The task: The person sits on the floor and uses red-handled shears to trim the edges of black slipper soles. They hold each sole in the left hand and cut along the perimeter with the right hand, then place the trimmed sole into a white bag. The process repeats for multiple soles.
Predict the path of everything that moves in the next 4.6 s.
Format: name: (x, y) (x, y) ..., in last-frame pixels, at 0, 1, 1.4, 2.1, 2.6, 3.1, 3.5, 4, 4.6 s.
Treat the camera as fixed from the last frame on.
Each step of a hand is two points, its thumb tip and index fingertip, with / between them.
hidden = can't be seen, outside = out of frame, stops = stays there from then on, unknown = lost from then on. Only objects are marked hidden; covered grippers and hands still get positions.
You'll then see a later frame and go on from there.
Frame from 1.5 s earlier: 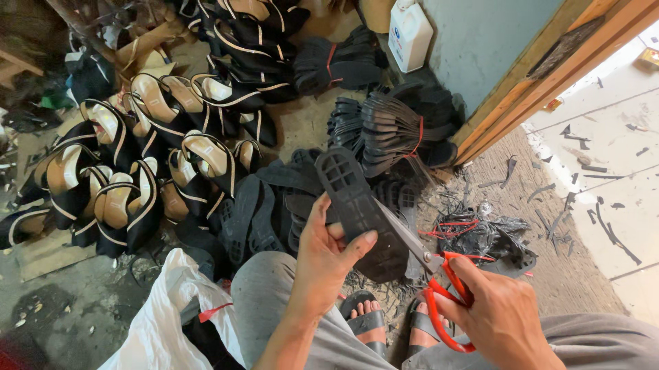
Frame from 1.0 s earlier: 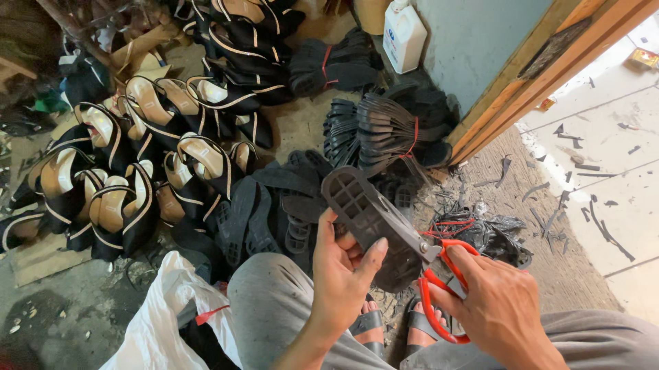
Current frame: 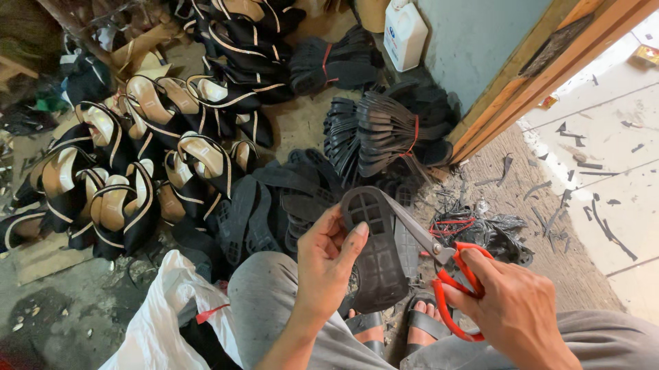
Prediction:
red-handled shears: (441, 253) (451, 251) (453, 251) (456, 254) (451, 255) (425, 254) (428, 260) (431, 273) (443, 270)
black slipper sole: (375, 249) (341, 249) (346, 254) (350, 248) (306, 205) (328, 224) (324, 205) (332, 201) (336, 208)
left hand: (364, 227)/(365, 207) (359, 233)/(371, 209) (365, 240)/(381, 218) (364, 235)/(379, 215) (363, 221)/(349, 191) (378, 232)/(352, 200) (373, 227)/(318, 173) (370, 236)/(334, 173) (363, 242)/(337, 176)
right hand: (438, 289)/(463, 251) (461, 294)/(484, 265) (462, 292)/(481, 256) (459, 292)/(482, 259) (440, 285)/(469, 277) (412, 289)/(445, 251) (421, 297)/(450, 253) (425, 305)/(455, 285) (443, 305)/(461, 272)

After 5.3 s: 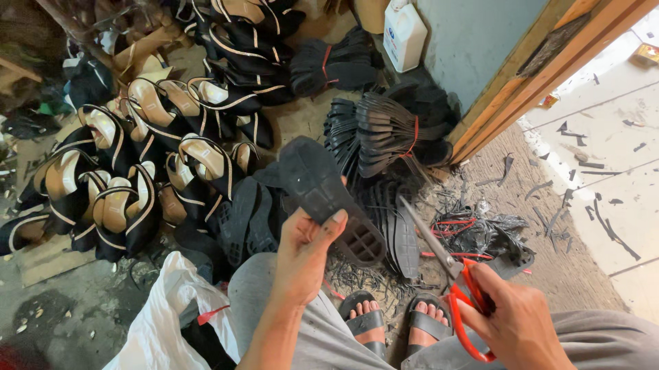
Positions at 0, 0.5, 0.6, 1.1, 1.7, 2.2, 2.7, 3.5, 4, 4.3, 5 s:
red-handled shears: (453, 267) (430, 264) (430, 265) (430, 265) (428, 258) (429, 252) (437, 259) (452, 254) (450, 259) (440, 259) (440, 255)
black slipper sole: (329, 201) (352, 208) (348, 207) (353, 213) (354, 219) (363, 226) (359, 225) (345, 257) (360, 235) (368, 236) (380, 243)
left hand: (343, 215)/(339, 184) (366, 237)/(343, 192) (364, 240)/(336, 192) (363, 231)/(344, 204) (371, 243)/(345, 208) (378, 254)/(358, 216) (363, 238)/(355, 218) (330, 217)/(354, 208) (350, 227)/(353, 216) (373, 243)/(351, 214) (387, 252)/(370, 222)
right hand: (452, 300)/(471, 277) (431, 302)/(456, 267) (427, 304)/(450, 268) (424, 302)/(448, 266) (425, 295)/(448, 253) (425, 285)/(452, 255) (434, 297)/(459, 260) (443, 285)/(471, 282) (439, 291)/(465, 278) (434, 294)/(457, 260) (430, 289)/(454, 259)

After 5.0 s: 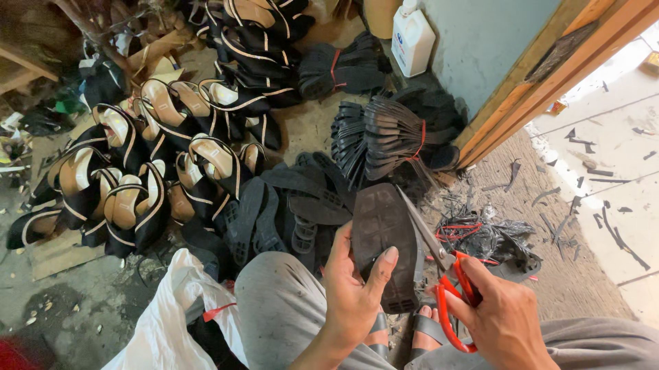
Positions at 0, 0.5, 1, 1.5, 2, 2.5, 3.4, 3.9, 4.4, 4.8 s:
red-handled shears: (445, 259) (451, 258) (500, 233) (490, 235) (524, 234) (460, 247) (428, 248) (453, 234) (445, 242) (478, 224)
black slipper sole: (385, 245) (384, 246) (320, 199) hidden hidden hidden hidden hidden hidden hidden
black slipper sole: (411, 238) (411, 238) (411, 238) (413, 223) (422, 216) (344, 204) (387, 254) (354, 234) (360, 240) (353, 210)
left hand: (393, 253)/(375, 224) (387, 253)/(377, 222) (287, 181)/(240, 161) (425, 234)/(398, 193) (440, 226)/(412, 193) (353, 215)/(332, 185) (377, 234)/(378, 221) (369, 216)/(379, 199) (372, 231)/(386, 214) (351, 182)/(353, 162)
right hand: (435, 292)/(458, 263) (448, 287)/(475, 283) (493, 251)/(476, 260) (480, 249)/(470, 257) (509, 250)/(500, 250) (459, 281)/(478, 250) (424, 282)/(450, 249) (457, 268)/(476, 230) (447, 277)/(471, 245) (474, 255)/(496, 237)

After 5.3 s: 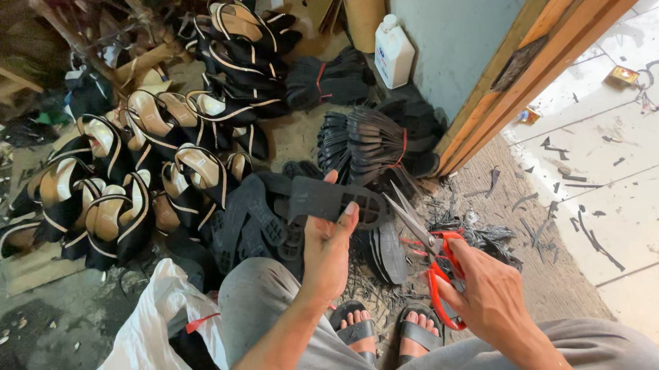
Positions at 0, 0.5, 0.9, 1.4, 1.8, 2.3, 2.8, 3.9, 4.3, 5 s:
red-handled shears: (433, 245) (428, 247) (424, 263) (447, 244) (421, 256) (431, 250) (431, 246) (438, 262) (455, 245) (425, 250)
black slipper sole: (338, 202) (337, 211) (321, 194) (326, 200) (337, 210) (365, 232) (373, 241) (357, 261) (351, 246) (304, 221)
left hand: (355, 209)/(333, 173) (377, 226)/(336, 180) (357, 228)/(336, 191) (352, 220)/(341, 197) (332, 208)/(325, 194) (361, 227)/(362, 211) (373, 236)/(375, 216) (359, 260)/(371, 225) (353, 231)/(352, 205) (348, 220)/(319, 191)
right hand: (431, 278)/(451, 248) (424, 280)/(448, 246) (425, 299)/(443, 258) (446, 275)/(465, 263) (424, 288)/(439, 250) (425, 283)/(450, 257) (428, 282)/(454, 253) (442, 305)/(459, 264) (456, 283)/(474, 249) (412, 283)/(442, 247)

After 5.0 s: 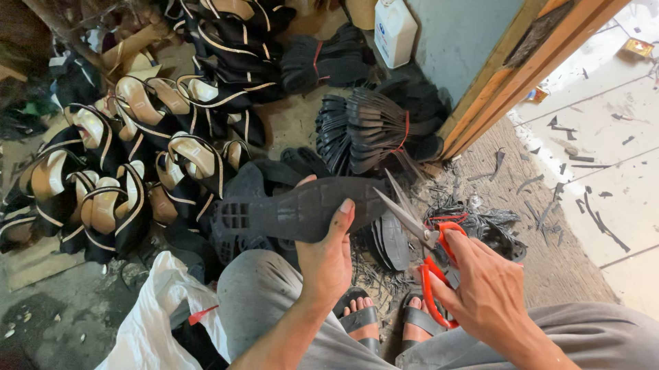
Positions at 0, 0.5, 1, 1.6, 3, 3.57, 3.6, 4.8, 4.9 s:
red-handled shears: (429, 237) (431, 235) (442, 234) (428, 243) (482, 224) (478, 212) (478, 213) (547, 189) (536, 194)
black slipper sole: (304, 211) (332, 218) (323, 192) (340, 200) (300, 189) hidden hidden hidden hidden
black slipper sole: (394, 236) (394, 236) (394, 236) (394, 236) (394, 236) (394, 236) (367, 219) (422, 297) (441, 340)
left hand: (350, 209)/(319, 179) (361, 217)/(335, 186) (344, 203)/(324, 182) (361, 221)/(336, 185) (281, 189)/(243, 162) (399, 213)/(389, 173) (397, 214)/(387, 172) (410, 258)/(440, 243) (402, 247)/(444, 255)
right hand: (416, 271)/(447, 234) (421, 269)/(451, 240) (439, 269)/(460, 242) (426, 277)/(449, 249) (472, 244)/(487, 241) (471, 233)/(490, 234) (471, 232)/(491, 235) (501, 233)/(526, 219) (492, 245)/(517, 228)

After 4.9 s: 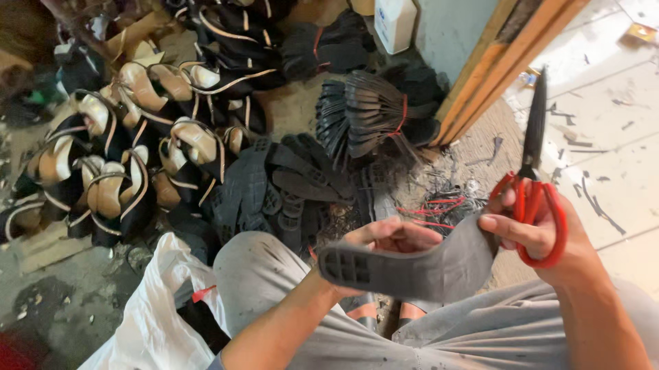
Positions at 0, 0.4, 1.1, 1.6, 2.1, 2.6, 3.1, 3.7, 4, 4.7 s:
red-handled shears: (529, 173) (481, 186) (427, 213) (429, 217) (429, 217) (427, 216) (429, 215) (433, 216) (440, 213) (441, 223)
black slipper sole: (412, 267) (412, 200) (368, 173) (358, 169) (369, 165) (376, 172) (384, 184) (360, 188) (356, 185) (358, 204)
left hand: (396, 222)/(437, 231) (397, 228)/(393, 211) (369, 203)/(356, 179) (362, 197)/(349, 174) (365, 201)/(353, 176) (368, 202)/(362, 179) (379, 211)/(373, 186) (366, 208)/(367, 181) (361, 216)/(365, 175) (352, 234)/(367, 190)
right hand: (486, 224)/(510, 207) (457, 216)/(472, 214) (426, 247)/(449, 216) (426, 249)/(447, 215) (428, 251)/(451, 220) (426, 249)/(447, 217) (422, 249)/(448, 215) (433, 249)/(454, 222) (441, 249)/(461, 209) (448, 260)/(466, 222)

